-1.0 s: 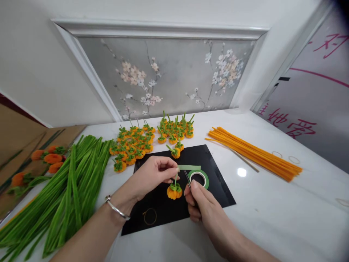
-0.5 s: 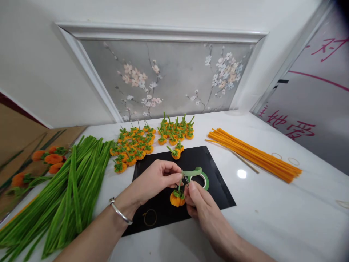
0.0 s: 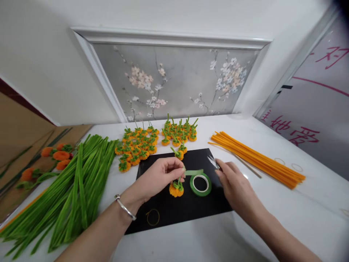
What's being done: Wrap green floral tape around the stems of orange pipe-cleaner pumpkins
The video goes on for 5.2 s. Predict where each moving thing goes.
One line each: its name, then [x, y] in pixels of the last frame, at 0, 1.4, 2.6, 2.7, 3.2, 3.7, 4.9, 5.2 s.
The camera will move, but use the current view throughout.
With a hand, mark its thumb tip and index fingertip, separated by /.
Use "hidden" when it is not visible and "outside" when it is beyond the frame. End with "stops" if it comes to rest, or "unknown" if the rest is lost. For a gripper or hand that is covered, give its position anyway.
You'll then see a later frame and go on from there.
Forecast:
orange pipe-cleaner pumpkin: [176, 189] [176, 200] [172, 200] [174, 202] [170, 199] stops
small metal thread snips: [214, 163] [206, 157] stops
left hand: [187, 171]/[185, 176] [189, 186]/[190, 171] [188, 186]/[190, 173] [190, 190]/[191, 174] [189, 190]/[190, 179] [190, 192]/[191, 177] [191, 187]/[192, 175] [190, 182]/[189, 173]
right hand: [217, 171]/[212, 162] [189, 176]/[192, 185] [190, 183]/[189, 185] [190, 181]/[191, 189] [194, 182]/[193, 191] [195, 180]/[193, 191] [198, 180]/[191, 186] [199, 171]/[196, 179]

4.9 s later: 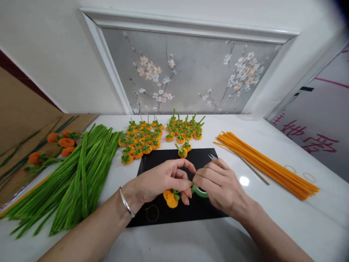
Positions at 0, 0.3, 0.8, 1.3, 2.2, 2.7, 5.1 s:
orange pipe-cleaner pumpkin: [171, 198] [172, 196] [173, 198] [186, 169] [188, 171] [185, 170] [115, 160]
left hand: [195, 187]/[196, 175] [194, 182]/[193, 172] [195, 183]/[196, 174] [192, 167]/[192, 163] [191, 163]/[196, 166] [186, 156]/[193, 160] [188, 169]/[188, 177]
right hand: [203, 180]/[195, 186] [204, 171]/[200, 178] [200, 174]/[192, 181] [212, 164]/[207, 169] [209, 164]/[203, 169] [204, 166]/[197, 170] [138, 147]/[127, 137]

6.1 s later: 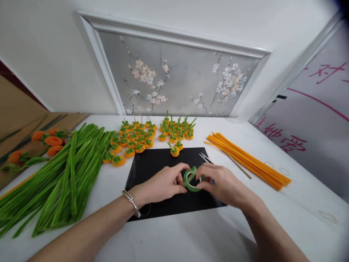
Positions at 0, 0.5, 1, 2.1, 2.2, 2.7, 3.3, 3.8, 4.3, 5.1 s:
orange pipe-cleaner pumpkin: [174, 151] [174, 151] [174, 151] [174, 151] [174, 151] [174, 151] [177, 172] [177, 173] [174, 166] [177, 171]
green floral tape roll: [193, 180] [204, 182] [211, 180] stops
left hand: [188, 191]/[193, 173] [176, 152]/[176, 154] [170, 158]/[170, 162] [170, 164]/[166, 169] [169, 163]/[166, 168] [171, 154]/[170, 150] [181, 162]/[180, 166] [180, 170]/[179, 165] [173, 162]/[175, 159] [176, 168]/[180, 165]
right hand: [200, 183]/[199, 182] [222, 184]/[211, 192] [225, 187]/[217, 192] [176, 166]/[172, 167] [172, 171]/[173, 162] [185, 160]/[181, 165] [185, 162]/[182, 164] [184, 166]/[179, 168] [182, 173]/[173, 174] [184, 166]/[184, 170]

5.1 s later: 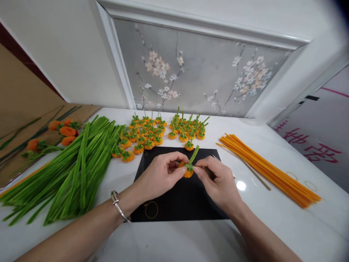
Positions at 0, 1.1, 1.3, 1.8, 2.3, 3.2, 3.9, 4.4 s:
orange pipe-cleaner pumpkin: [187, 171] [187, 176] [188, 175] [185, 178] [184, 177] [185, 186] [183, 181] [183, 182]
left hand: [188, 169]/[191, 166] [188, 168]/[190, 167] [188, 168]/[192, 170] [195, 175]/[190, 176] [191, 174]/[189, 176] [190, 182]/[187, 184] [182, 174]/[188, 182] [185, 175]/[187, 184]
right hand: [197, 168]/[196, 172] [194, 170]/[191, 173] [195, 170]/[192, 173] [194, 173]/[195, 171] [197, 170]/[194, 173] [194, 171]/[190, 166] [187, 177]/[191, 166] [190, 177]/[191, 182]

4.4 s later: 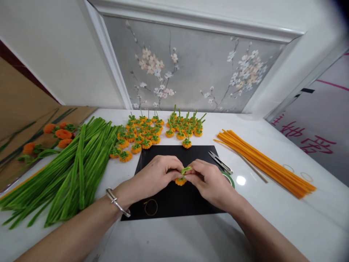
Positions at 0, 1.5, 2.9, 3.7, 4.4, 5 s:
orange pipe-cleaner pumpkin: [181, 180] [185, 169] [180, 184] [179, 184] stops
left hand: [182, 173]/[185, 181] [196, 184]/[188, 161] [189, 187]/[180, 184] [181, 181]/[182, 189] [187, 179]/[182, 181] [188, 177]/[185, 189]
right hand: [188, 174]/[188, 179] [192, 164]/[193, 168] [188, 180]/[189, 178] [190, 175]/[186, 181] [183, 180]/[183, 169] [189, 180]/[183, 179]

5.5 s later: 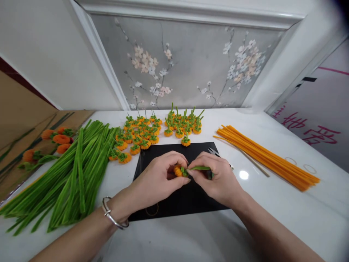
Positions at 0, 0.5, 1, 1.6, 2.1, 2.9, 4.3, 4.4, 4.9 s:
orange pipe-cleaner pumpkin: [180, 172] [183, 177] [183, 169] [184, 169] [182, 177] [183, 172] [171, 179] [174, 185] [174, 189]
left hand: [188, 179]/[188, 173] [190, 175]/[192, 173] [190, 174]/[190, 162] [194, 186]/[189, 156] [181, 157]/[189, 165] [190, 173]/[191, 168] [182, 172]/[183, 161] [185, 178]/[189, 165] [183, 180]/[192, 157]
right hand: [192, 170]/[187, 173] [192, 171]/[187, 172] [198, 169]/[191, 170] [198, 166]/[194, 170] [197, 169]/[191, 177] [195, 165]/[192, 173] [195, 163]/[190, 159] [189, 171]/[184, 164] [178, 186]/[184, 174]

